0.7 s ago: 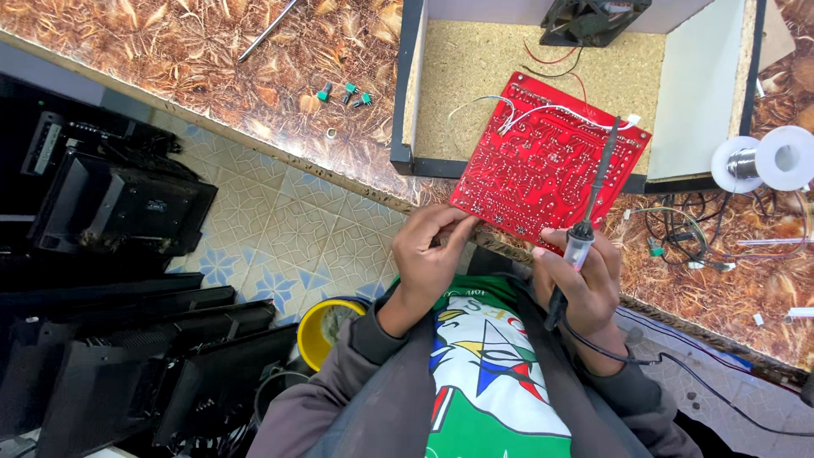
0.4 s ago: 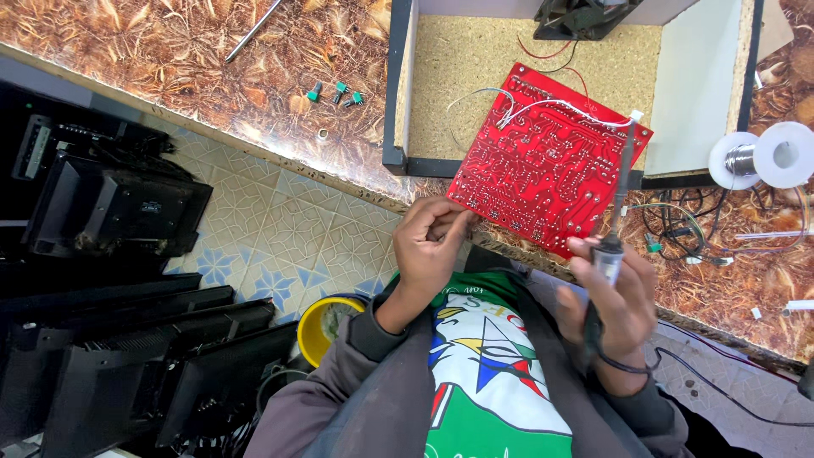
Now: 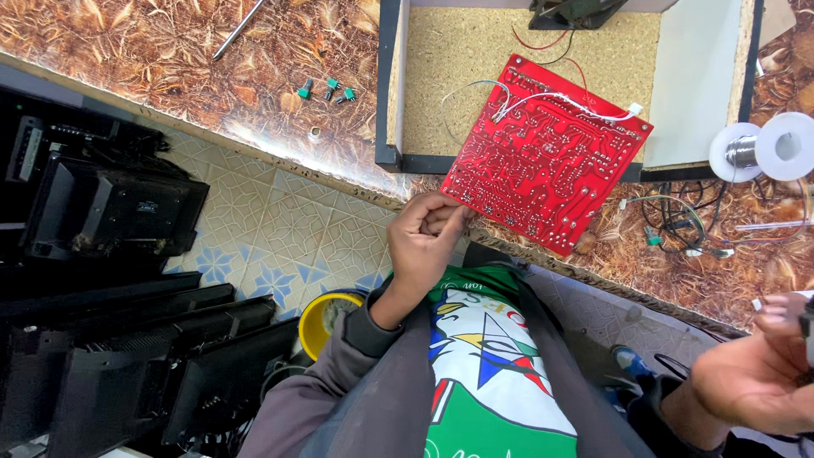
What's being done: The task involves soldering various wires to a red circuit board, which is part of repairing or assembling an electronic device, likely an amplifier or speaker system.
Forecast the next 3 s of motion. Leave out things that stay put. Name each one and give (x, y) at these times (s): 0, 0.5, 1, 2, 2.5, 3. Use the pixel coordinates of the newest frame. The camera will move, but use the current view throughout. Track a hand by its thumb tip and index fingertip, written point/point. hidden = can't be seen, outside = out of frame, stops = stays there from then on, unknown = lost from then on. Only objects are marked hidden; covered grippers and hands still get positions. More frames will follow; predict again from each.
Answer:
red circuit board: (546, 155) (551, 158) (568, 141) stops
soldering iron: (808, 324) (590, 240) (615, 218) stops
left hand: (465, 211)/(459, 204) (471, 216)/(466, 209) (489, 209)/(482, 198) stops
right hand: outside/(765, 327) (544, 252)/(546, 256) (572, 227)/(564, 233) (576, 224)/(566, 231) stops

